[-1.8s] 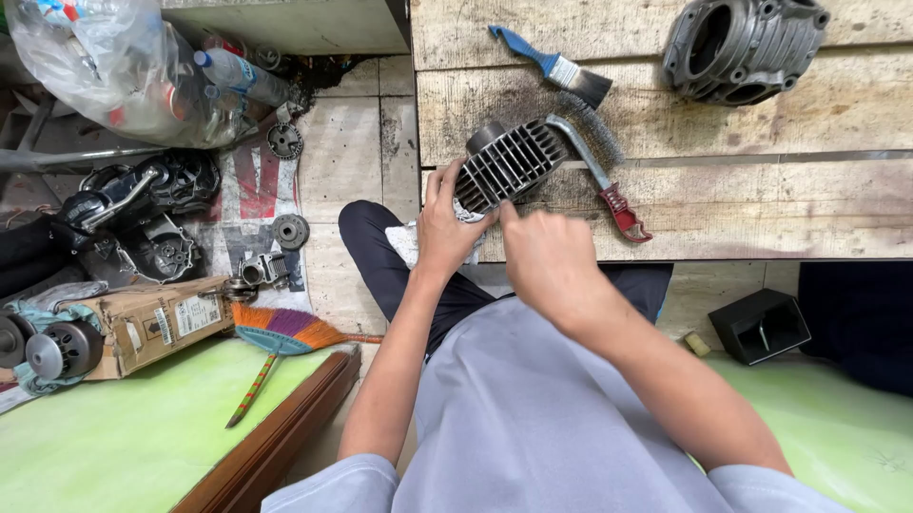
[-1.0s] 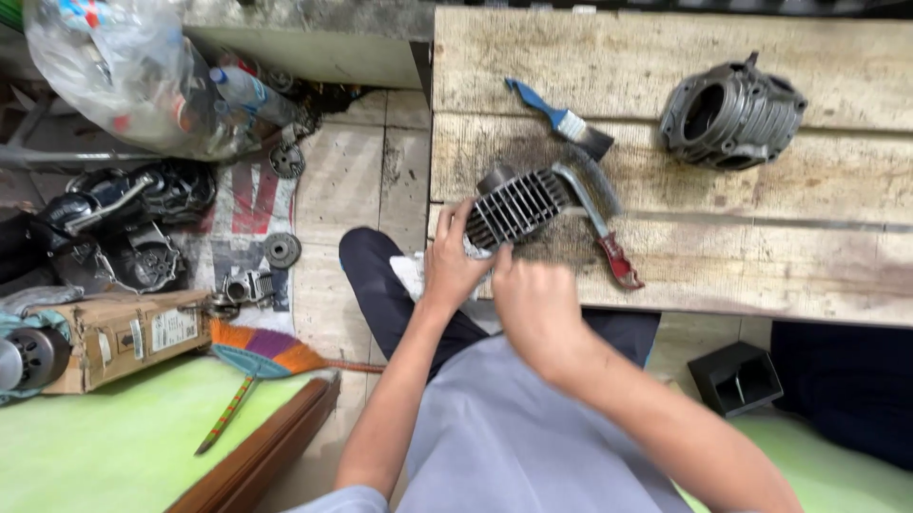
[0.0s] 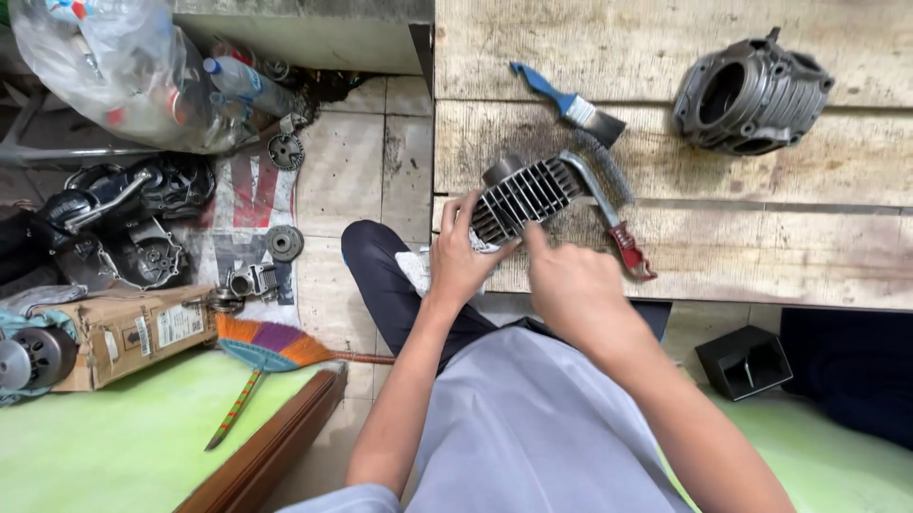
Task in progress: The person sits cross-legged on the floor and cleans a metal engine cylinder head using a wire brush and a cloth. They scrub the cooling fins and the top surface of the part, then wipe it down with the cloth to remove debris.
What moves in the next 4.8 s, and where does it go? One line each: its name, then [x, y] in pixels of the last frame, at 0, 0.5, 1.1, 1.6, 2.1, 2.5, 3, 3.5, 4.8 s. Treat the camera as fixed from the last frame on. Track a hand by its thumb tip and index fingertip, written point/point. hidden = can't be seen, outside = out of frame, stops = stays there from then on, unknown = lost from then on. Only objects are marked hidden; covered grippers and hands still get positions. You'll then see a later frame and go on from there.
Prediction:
knife with reddish-brown handle: hidden hidden [521, 239] hidden hidden hidden [513, 239] [567, 238] [535, 223]
right hand: [543, 275]/[535, 228] [549, 268]/[532, 241] [548, 274]/[529, 248] [552, 239]/[532, 234] [546, 237]/[523, 215] [521, 275]/[518, 234] [533, 281]/[527, 234] [595, 272]/[584, 250] [561, 277]/[550, 228]

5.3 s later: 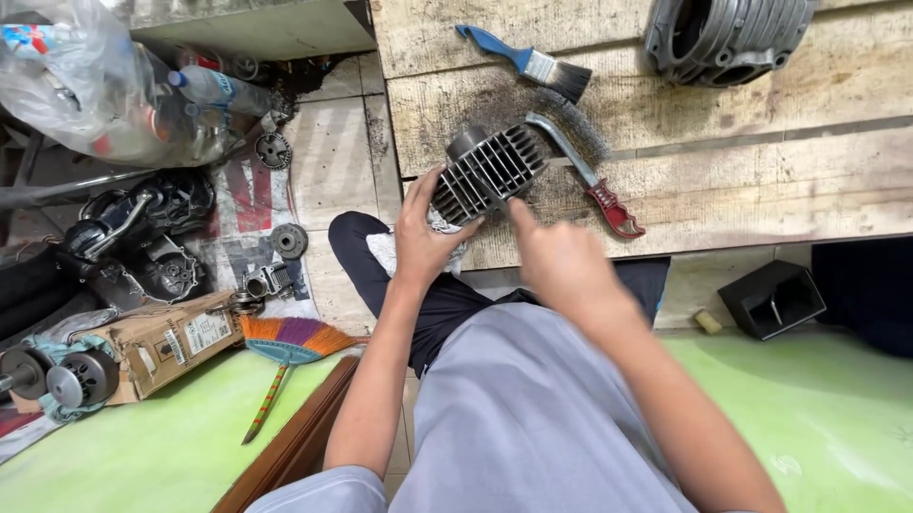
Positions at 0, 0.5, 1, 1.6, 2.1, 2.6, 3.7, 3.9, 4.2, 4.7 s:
knife with reddish-brown handle: [502, 204] [511, 207] [498, 207] [495, 205] [489, 199] [516, 199] [493, 218] [486, 213] [493, 222] [494, 226]
right hand: [530, 241]/[515, 204] [542, 236]/[524, 216] [521, 243]/[508, 216] [516, 240]/[503, 211] [515, 244]/[496, 208] [547, 212]/[532, 203] [529, 253]/[508, 230] [512, 248]/[494, 218] [525, 258]/[503, 230] [534, 263]/[513, 241]

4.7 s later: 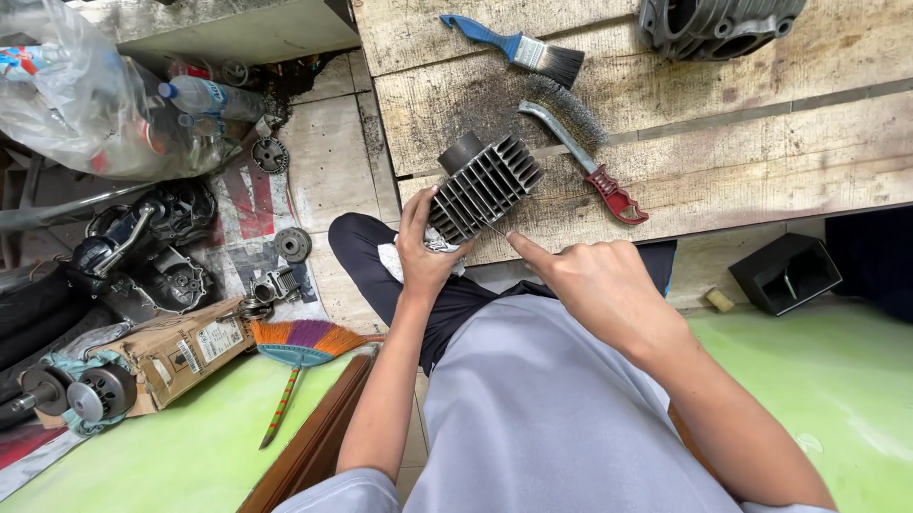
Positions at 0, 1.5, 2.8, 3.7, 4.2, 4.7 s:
knife with reddish-brown handle: [498, 229] [513, 202] [513, 232] [508, 219] [512, 222] [541, 205]
left hand: [478, 233]/[435, 188] [484, 227]/[439, 174] [488, 226]/[442, 174] [490, 223]/[443, 171] [489, 223]/[444, 173] [491, 231]/[446, 183]
right hand: [541, 265]/[519, 243] [547, 246]/[529, 218] [518, 270]/[523, 238] [518, 254]/[525, 236] [530, 265]/[530, 245] [566, 235]/[574, 211]

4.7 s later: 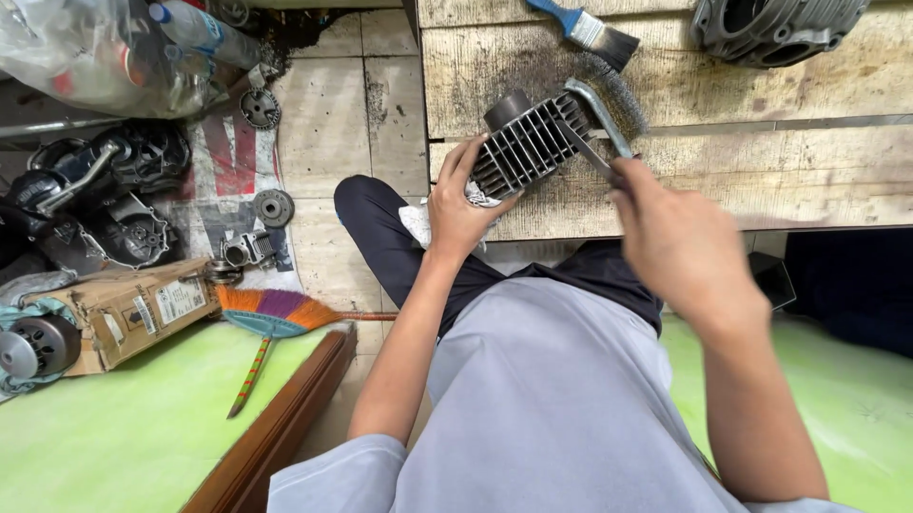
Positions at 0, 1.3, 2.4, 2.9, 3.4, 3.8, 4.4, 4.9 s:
finned metal engine cylinder: [526, 144] [526, 138] [527, 134] [527, 133] [528, 133] [508, 141] [505, 146] [531, 136]
knife with reddish-brown handle: [595, 160] [579, 210] [564, 189] [615, 171] [614, 138] hidden hidden hidden
right hand: [620, 192]/[627, 171] [618, 242]/[600, 206] [594, 210]/[582, 191] [656, 192]/[641, 157] [632, 159]/[612, 129] [594, 131]/[590, 112] [592, 136]/[589, 114] [641, 111]/[608, 98]

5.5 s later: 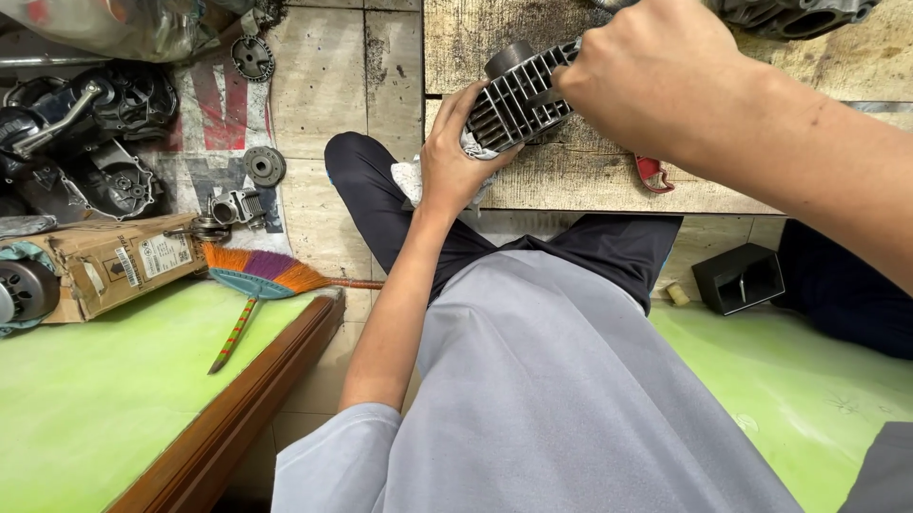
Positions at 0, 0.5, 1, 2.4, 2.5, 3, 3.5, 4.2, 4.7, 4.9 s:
finned metal engine cylinder: [519, 97] [516, 100] [534, 102] [526, 113] [526, 111] [528, 112] [532, 104] [556, 105] stops
white cloth rag: [407, 178] [407, 177] [405, 184] [401, 186] [401, 185] [401, 184] [400, 191] [442, 254] [431, 240] [433, 243]
knife with reddish-brown handle: [546, 97] [544, 92] [559, 123] [549, 134] [549, 130] [557, 144] [680, 87] [741, 93] stops
left hand: [517, 148]/[483, 80] [518, 148]/[485, 82] [518, 153]/[481, 84] [520, 154]/[481, 90] [521, 152]/[481, 87] [519, 152]/[482, 87] [523, 159]/[459, 78] [390, 197]/[401, 220] [384, 187]/[396, 213] [371, 188]/[390, 206]
right hand: [613, 79]/[625, 86] [605, 84]/[615, 86] [590, 134]/[602, 125] [591, 184]/[567, 118] [597, 176]/[573, 118] [601, 196]/[579, 131] [684, 113]/[704, 93] [547, 444]/[582, 455] unknown

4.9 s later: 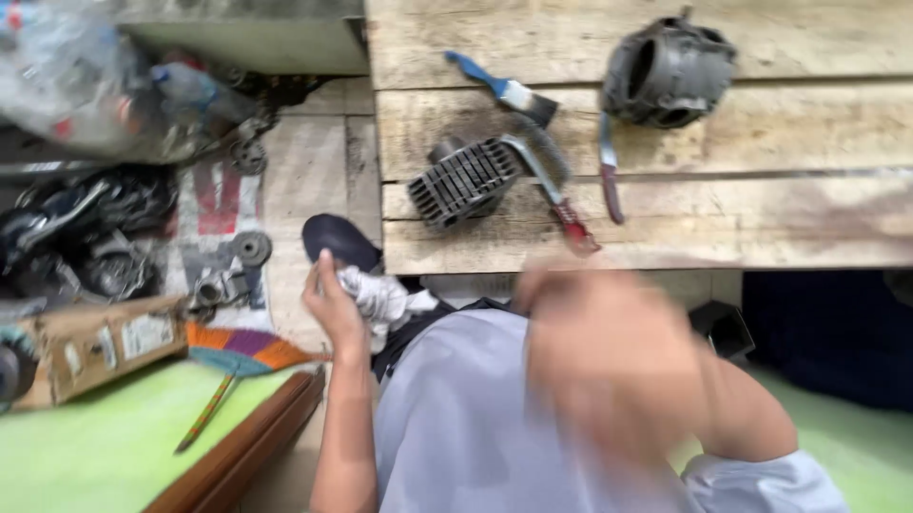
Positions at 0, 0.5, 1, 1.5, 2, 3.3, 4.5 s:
finned metal engine cylinder: [465, 181] [465, 181] [465, 181] [457, 186] [417, 164] [438, 127] [417, 229]
white cloth rag: [381, 298] [368, 295] [394, 286] [383, 270] [301, 154] [380, 165] [357, 294]
blue-handled paintbrush: [508, 91] [508, 91] [508, 91] [497, 101] [566, 45] [627, 301] [483, 256]
left hand: [323, 252]/[341, 267] [326, 267]/[338, 267] [402, 246]/[376, 227] [463, 224]/[413, 183] [437, 167]/[388, 127] [379, 94]/[394, 112] [411, 262]/[382, 204]
right hand: [530, 237]/[532, 237] [521, 204]/[528, 128] [582, 192]/[600, 161] [521, 109]/[536, 82] [574, 25]/[578, 20] [609, 266]/[607, 261] [505, 214]/[512, 214]

